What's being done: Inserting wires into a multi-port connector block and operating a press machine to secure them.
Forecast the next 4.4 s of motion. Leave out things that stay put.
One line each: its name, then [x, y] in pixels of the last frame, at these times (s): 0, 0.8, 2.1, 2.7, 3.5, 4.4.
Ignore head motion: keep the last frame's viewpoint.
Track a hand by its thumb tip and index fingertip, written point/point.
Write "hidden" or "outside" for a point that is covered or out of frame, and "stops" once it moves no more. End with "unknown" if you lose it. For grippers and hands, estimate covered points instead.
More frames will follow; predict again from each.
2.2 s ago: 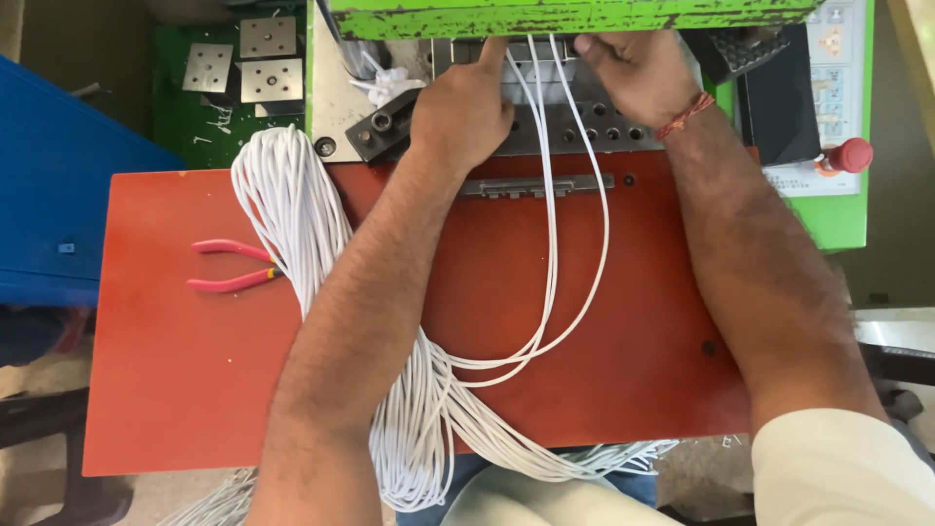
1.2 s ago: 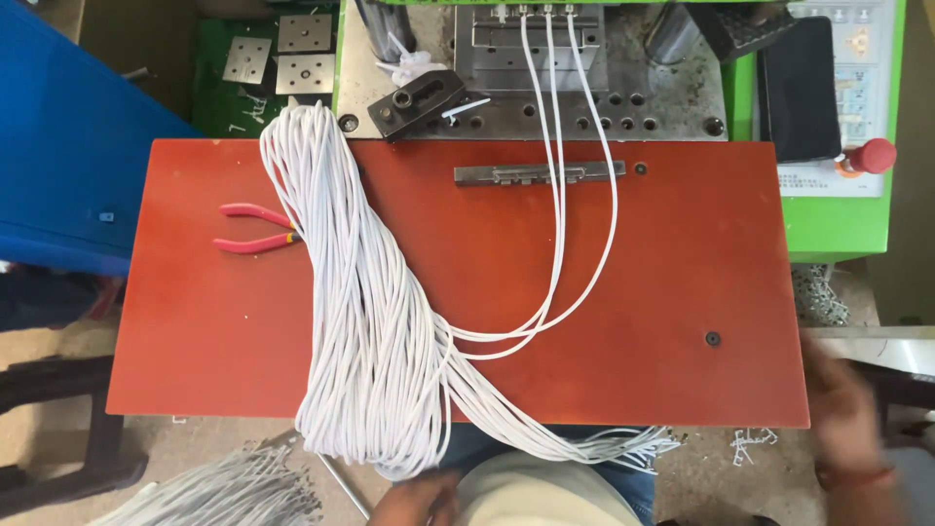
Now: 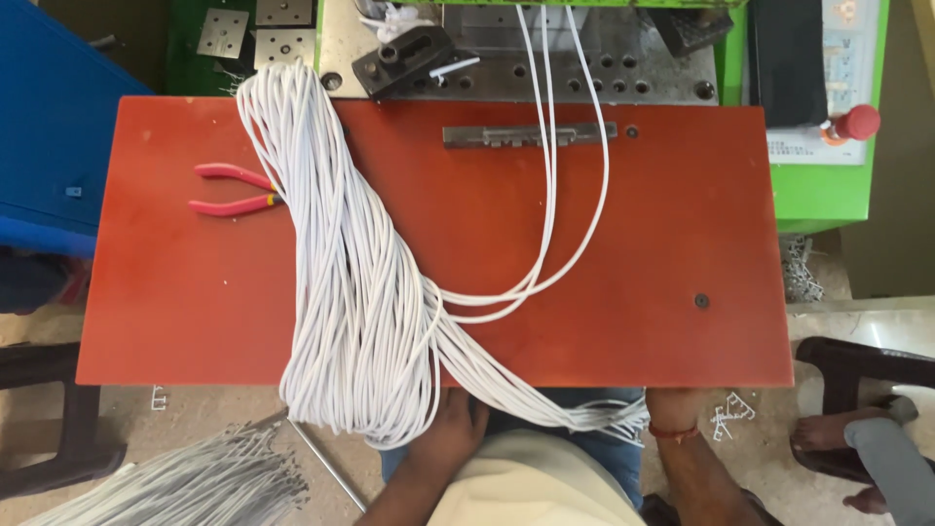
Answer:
small bunch of white cables with metal plugs: hidden [491, 406] [627, 410] [545, 438] [724, 298] [618, 257]
left hand: [483, 401]/[462, 361] [514, 427]/[516, 418] [502, 480]/[496, 446] [532, 441]/[535, 433] [715, 350]/[708, 320] [613, 243]/[614, 235]
right hand: [655, 341]/[684, 317] [529, 445]/[529, 419] [729, 447]/[692, 419] [568, 474]/[560, 448] [818, 302]/[841, 265] [790, 119]/[750, 117]

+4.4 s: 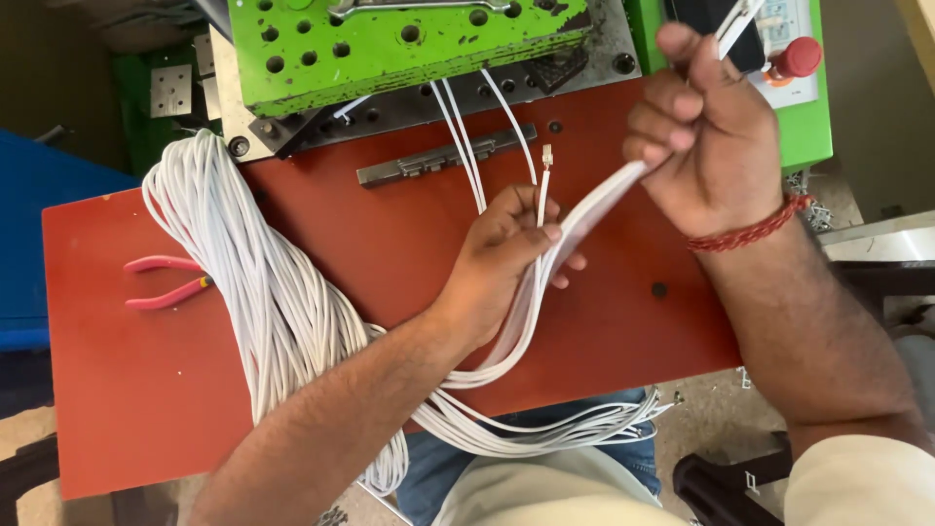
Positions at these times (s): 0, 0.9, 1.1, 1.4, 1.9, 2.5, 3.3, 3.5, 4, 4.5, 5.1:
grey metal multi-port connector bar: [446, 155] [446, 155] [446, 155] [446, 155] [446, 155] [605, 152] [591, 140] [585, 140] [577, 143] stops
small bunch of white cables with metal plugs: [562, 241] [591, 244] [602, 265] [619, 275] [634, 252] [620, 274] [656, 265] [650, 276] [639, 287] [639, 279] [640, 278]
left hand: [555, 227]/[557, 216] [587, 94]/outside [560, 107]/[538, 17] [564, 121]/[589, 101] [489, 164]/[479, 124] [497, 195]/[505, 177] [539, 210]/[527, 178] [544, 214]/[531, 179] stops
right hand: [719, 45]/[671, 54] [562, 189]/[542, 216] [559, 194]/[540, 227] [562, 200]/[535, 226] [589, 155]/[575, 166] [560, 175]/[538, 177] [613, 182]/[614, 172] [591, 197]/[594, 184] [573, 204]/[585, 194] [581, 193]/[579, 189] [580, 192]/[578, 192]

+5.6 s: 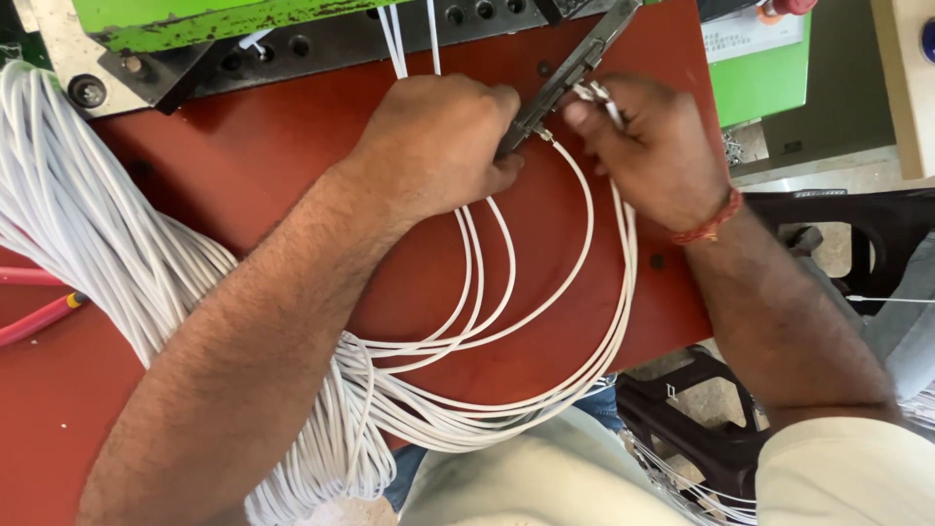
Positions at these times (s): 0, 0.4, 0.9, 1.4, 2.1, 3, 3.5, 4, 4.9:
small bunch of white cables with metal plugs: [625, 234] [644, 243] [640, 250] [641, 240] [646, 245] [637, 250] [634, 237] stops
left hand: [510, 171]/[486, 127] [511, 166]/[488, 134] [510, 175]/[489, 132] [507, 171]/[488, 137] [505, 174]/[483, 140] [503, 181]/[481, 140] [490, 170]/[475, 141] [485, 173]/[471, 140] [482, 177]/[470, 147]
right hand: [570, 118]/[569, 109] [584, 126]/[586, 108] [560, 126]/[566, 109] [611, 108]/[605, 88] [598, 103]/[601, 91] [590, 101]/[595, 93] [633, 114]/[640, 104] [631, 101]/[638, 92] [600, 104]/[605, 91]

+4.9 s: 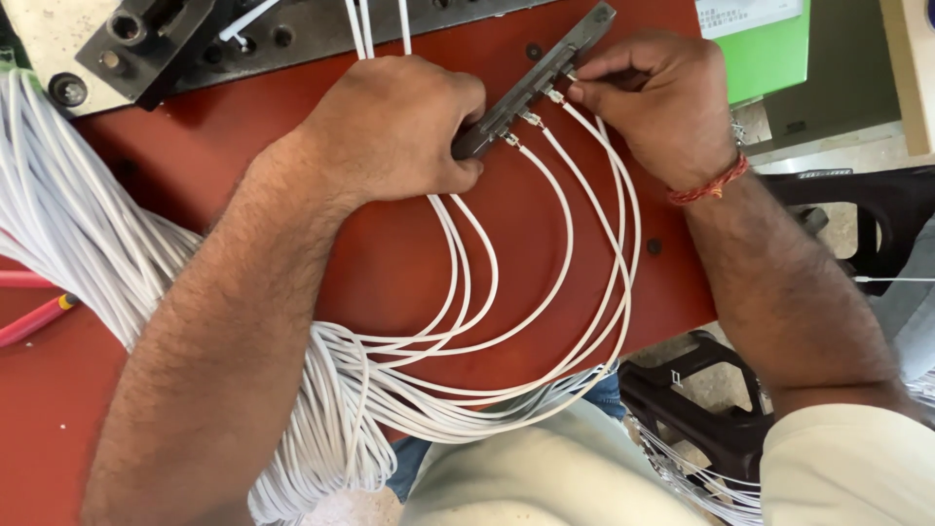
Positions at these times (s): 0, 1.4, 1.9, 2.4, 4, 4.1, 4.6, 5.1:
grey metal multi-port connector bar: [533, 82] [525, 93] [529, 100] [497, 67] [487, 75] [487, 75] [487, 75] [509, 68]
small bunch of white cables with metal plugs: [622, 226] [630, 200] [633, 207] [590, 185] [570, 212] [570, 212] [570, 212] [606, 218]
left hand: [461, 168]/[449, 136] [490, 156]/[443, 112] [492, 156]/[444, 109] [461, 168]/[445, 117] unknown

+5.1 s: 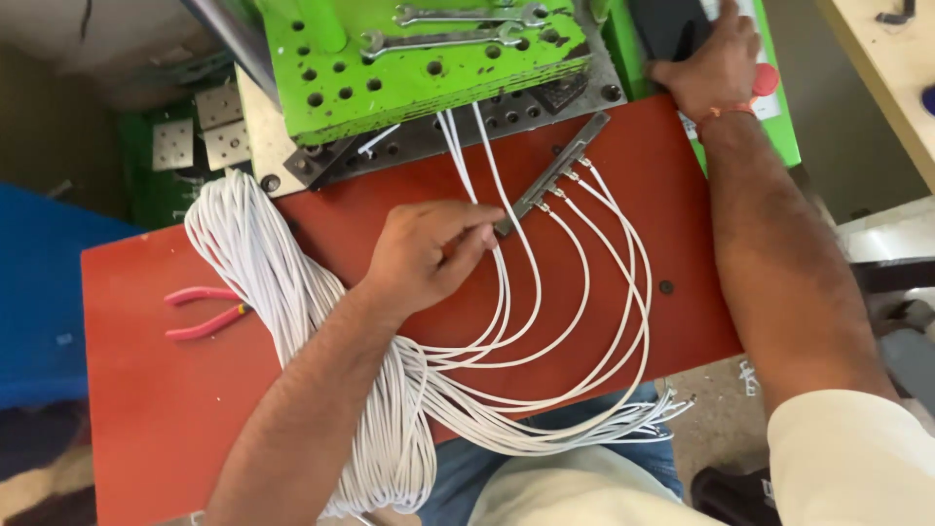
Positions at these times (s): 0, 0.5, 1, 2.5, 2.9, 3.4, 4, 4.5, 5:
small bunch of white cables with metal plugs: [636, 278] [576, 309] [609, 264] [639, 272] stops
black smartphone: [672, 20] [467, 159] outside outside stops
left hand: [492, 237]/[501, 222] [462, 257]/[450, 179] [496, 238]/[499, 206] [472, 229]/[442, 179] [478, 231]/[465, 155] [457, 231]/[414, 141] [464, 226]/[420, 140] [463, 231]/[435, 152] [466, 232]/[437, 152]
right hand: [654, 78]/[725, 6] [477, 233]/[507, 98] [669, 32]/outside [503, 200]/[496, 149] [490, 209]/[480, 130] [488, 201]/[485, 122] [486, 204]/[480, 120] [485, 207]/[478, 133] [482, 208]/[475, 134]

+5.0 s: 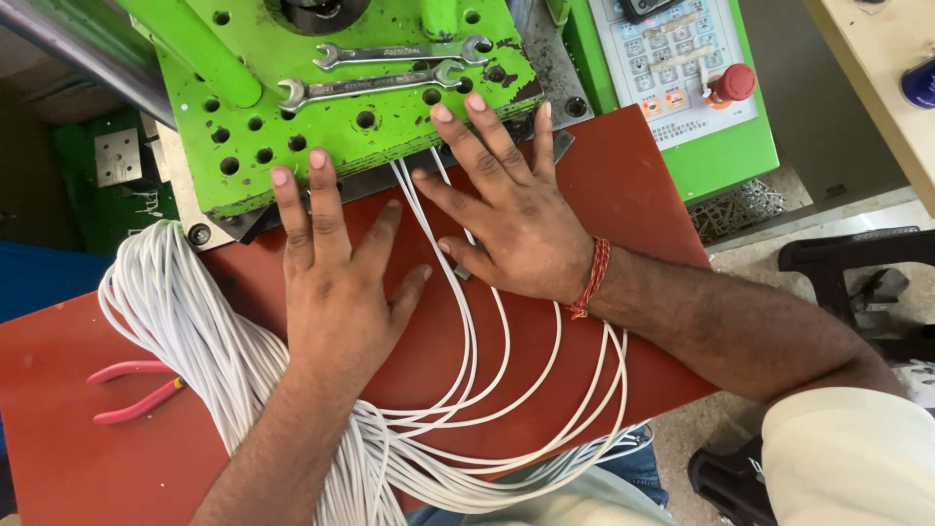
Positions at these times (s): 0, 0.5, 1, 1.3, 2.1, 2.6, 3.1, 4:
left hand: [424, 272]/[381, 192] [442, 286]/[390, 201] [441, 282]/[383, 196] [442, 283]/[383, 198] [436, 278]/[383, 202] [423, 271]/[385, 200] [433, 266]/[377, 195] [431, 269]/[378, 193]
right hand: [440, 245]/[422, 169] [431, 255]/[438, 139] [432, 261]/[435, 141] [429, 267]/[425, 152] [434, 260]/[418, 162] [431, 270]/[421, 157] [433, 266]/[418, 165] [435, 257]/[420, 162]

